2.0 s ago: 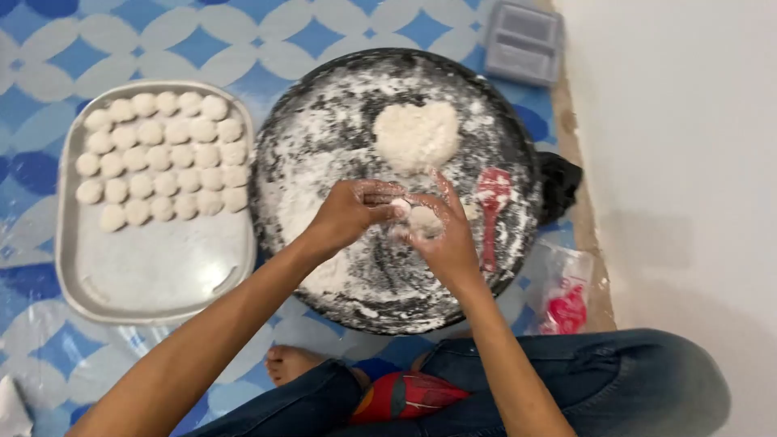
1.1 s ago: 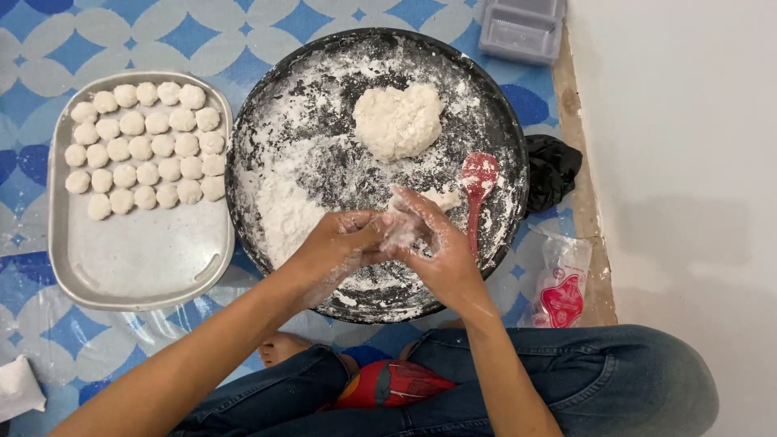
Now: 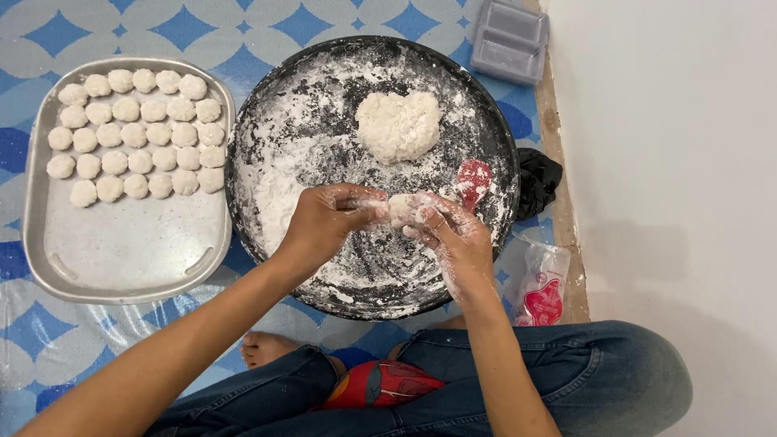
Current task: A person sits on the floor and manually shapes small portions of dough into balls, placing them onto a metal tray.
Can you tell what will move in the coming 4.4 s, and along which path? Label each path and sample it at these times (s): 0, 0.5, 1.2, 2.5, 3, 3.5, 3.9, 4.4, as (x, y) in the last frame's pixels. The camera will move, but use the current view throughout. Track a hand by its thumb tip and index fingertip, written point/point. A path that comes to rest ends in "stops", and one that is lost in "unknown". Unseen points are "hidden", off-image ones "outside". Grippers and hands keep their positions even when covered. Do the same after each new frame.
small dough ball: (402, 210) (402, 211) (396, 219) hidden hidden (463, 199) (517, 189) (423, 219)
left hand: (376, 217)/(377, 200) (367, 208)/(368, 202) (392, 221)/(389, 211) (382, 207)/(385, 207) (423, 216)/(425, 189) (413, 214)/(420, 200) (428, 220)/(426, 188) (414, 163)/(433, 195)
right hand: (430, 213)/(424, 198) (396, 219)/(408, 200) (386, 241)/(414, 185) (396, 241)/(398, 205) (447, 218)/(438, 191) (459, 211)/(464, 201) (504, 186)/(533, 171) (419, 222)/(468, 159)

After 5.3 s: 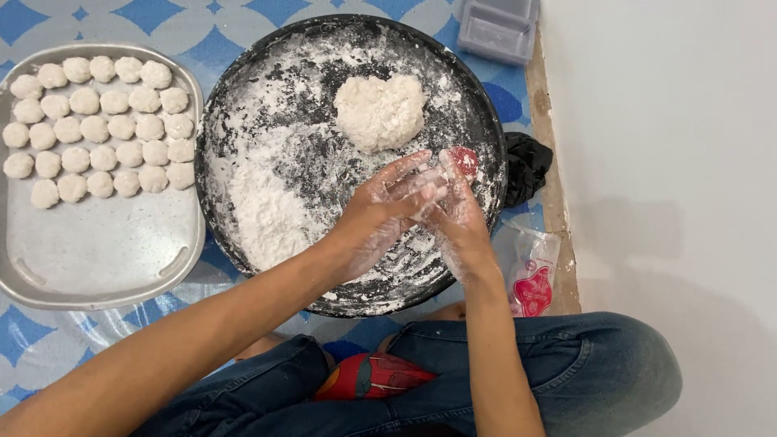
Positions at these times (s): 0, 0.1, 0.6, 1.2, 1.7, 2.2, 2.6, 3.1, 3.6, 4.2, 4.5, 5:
small dough ball: (427, 198) (420, 211) (445, 210) (399, 203) (421, 198) (376, 200) (373, 210) (368, 224) (374, 208) stops
left hand: (454, 195)/(424, 159) (430, 192)/(421, 166) (447, 206)/(440, 172) (390, 140)/(409, 156) (361, 130)/(411, 173) (340, 126)/(419, 156) (321, 108)/(365, 109) (303, 122)/(394, 111) (319, 133)/(379, 119) (419, 213)/(425, 114) (354, 140)/(389, 107) (313, 151)/(380, 103)
right hand: (412, 199)/(448, 163) (411, 200)/(447, 157) (402, 215)/(436, 162) (382, 229)/(410, 172) (392, 225)/(412, 176) (358, 236)/(386, 162) (356, 230)/(356, 133) (382, 212)/(390, 224) (411, 176)/(417, 122) (480, 163)/(476, 85) (478, 173)/(479, 88) (438, 195)/(447, 97)

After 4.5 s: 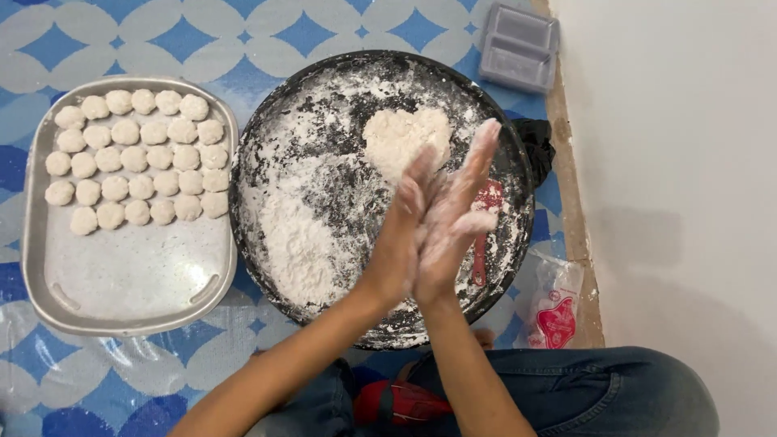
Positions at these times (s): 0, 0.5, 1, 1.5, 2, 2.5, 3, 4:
small dough ball: (414, 242) (418, 244) (393, 247) (401, 243) (370, 251) (369, 266) (390, 253) hidden
left hand: (405, 183)/(426, 143) (367, 194)/(421, 140) (325, 197)/(380, 141) (353, 188)/(411, 154) (253, 179)/(349, 122) (261, 188)/(327, 126) (352, 221)/(358, 137) (292, 159)/(295, 140)
right hand: (525, 216)/(520, 129) (485, 237)/(490, 138) (416, 237)/(471, 152) (445, 233)/(472, 145) (348, 255)/(421, 182) (372, 320)/(375, 198) (382, 206)/(363, 137) (346, 239)/(382, 186)

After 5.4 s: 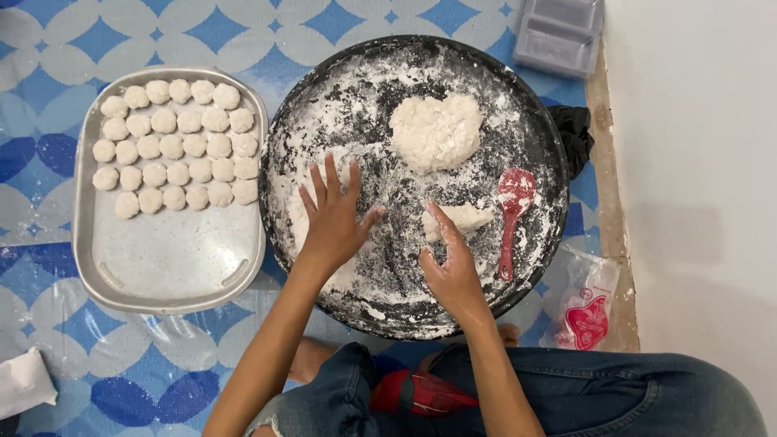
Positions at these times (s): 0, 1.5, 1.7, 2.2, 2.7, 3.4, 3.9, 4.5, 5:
left hand: (377, 209)/(352, 163) (383, 213)/(350, 161) (375, 163)/(333, 115) (379, 179)/(351, 132) (369, 165)/(324, 132) (361, 153)/(327, 119) (375, 185)/(356, 140) (385, 191)/(358, 143) (416, 221)/(387, 167)
right hand: (422, 253)/(430, 198) (452, 242)/(456, 198) (454, 241)/(458, 197) (466, 245)/(471, 205) (470, 241)/(471, 204) (465, 239)/(465, 202) (462, 241)/(461, 204) (465, 241)/(465, 202) (470, 234)/(470, 195)

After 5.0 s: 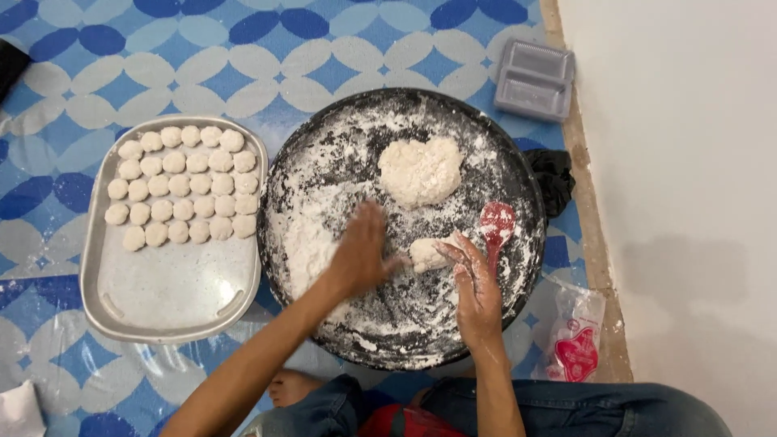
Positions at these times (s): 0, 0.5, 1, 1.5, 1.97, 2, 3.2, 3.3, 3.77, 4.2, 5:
small dough ball: hidden hidden hidden (375, 239) (388, 266) (389, 268) (425, 271) (420, 273) (419, 267) (417, 276) (424, 275)
left hand: (408, 256)/(381, 205) (413, 263)/(405, 220) (383, 236)/(403, 224) (384, 237)/(382, 229) (396, 281)/(404, 237) (398, 284)/(407, 236) (434, 290)/(433, 263) (427, 291)/(425, 264) (418, 274)/(424, 259) (406, 256)/(406, 248) (410, 290)/(426, 264)
right hand: (455, 268)/(456, 231) (463, 271)/(463, 234) (464, 271)/(463, 232) (456, 264)/(455, 229) (440, 267)/(438, 225) (436, 270)/(434, 226) (419, 268)/(444, 214) (452, 235)/(451, 213) (416, 256)/(442, 215) (406, 281)/(429, 218) (424, 277)/(446, 216)

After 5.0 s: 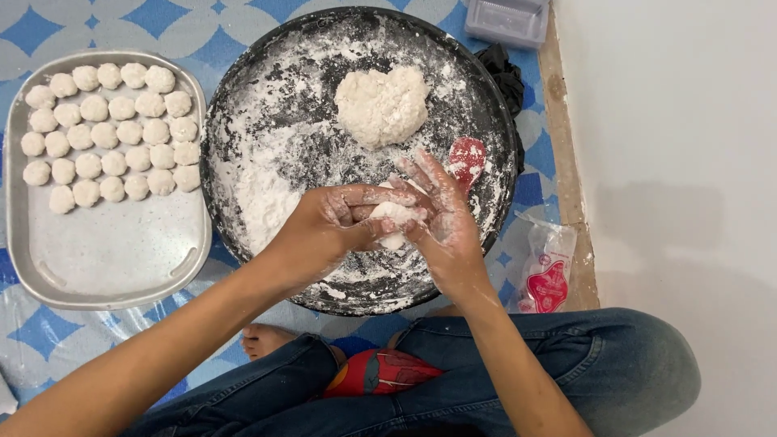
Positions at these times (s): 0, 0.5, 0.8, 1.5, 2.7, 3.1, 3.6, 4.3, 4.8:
small dough ball: (395, 218) (392, 222) (388, 222) (394, 222) (393, 208) (394, 202) (385, 210) (398, 226) (388, 223)
left hand: (381, 235)/(398, 207) (382, 218)/(391, 207) (390, 242)/(404, 212) (391, 227)/(401, 198) (384, 226)/(374, 171) (388, 222)/(390, 181) (379, 221)/(382, 193) (391, 241)/(382, 174) (373, 216)/(377, 191)
right hand: (393, 219)/(418, 152) (372, 240)/(407, 164) (388, 230)/(410, 162) (386, 215)/(417, 151) (401, 221)/(400, 201) (405, 224)/(415, 198) (392, 232)/(399, 186) (379, 227)/(384, 205) (390, 219)/(387, 207)

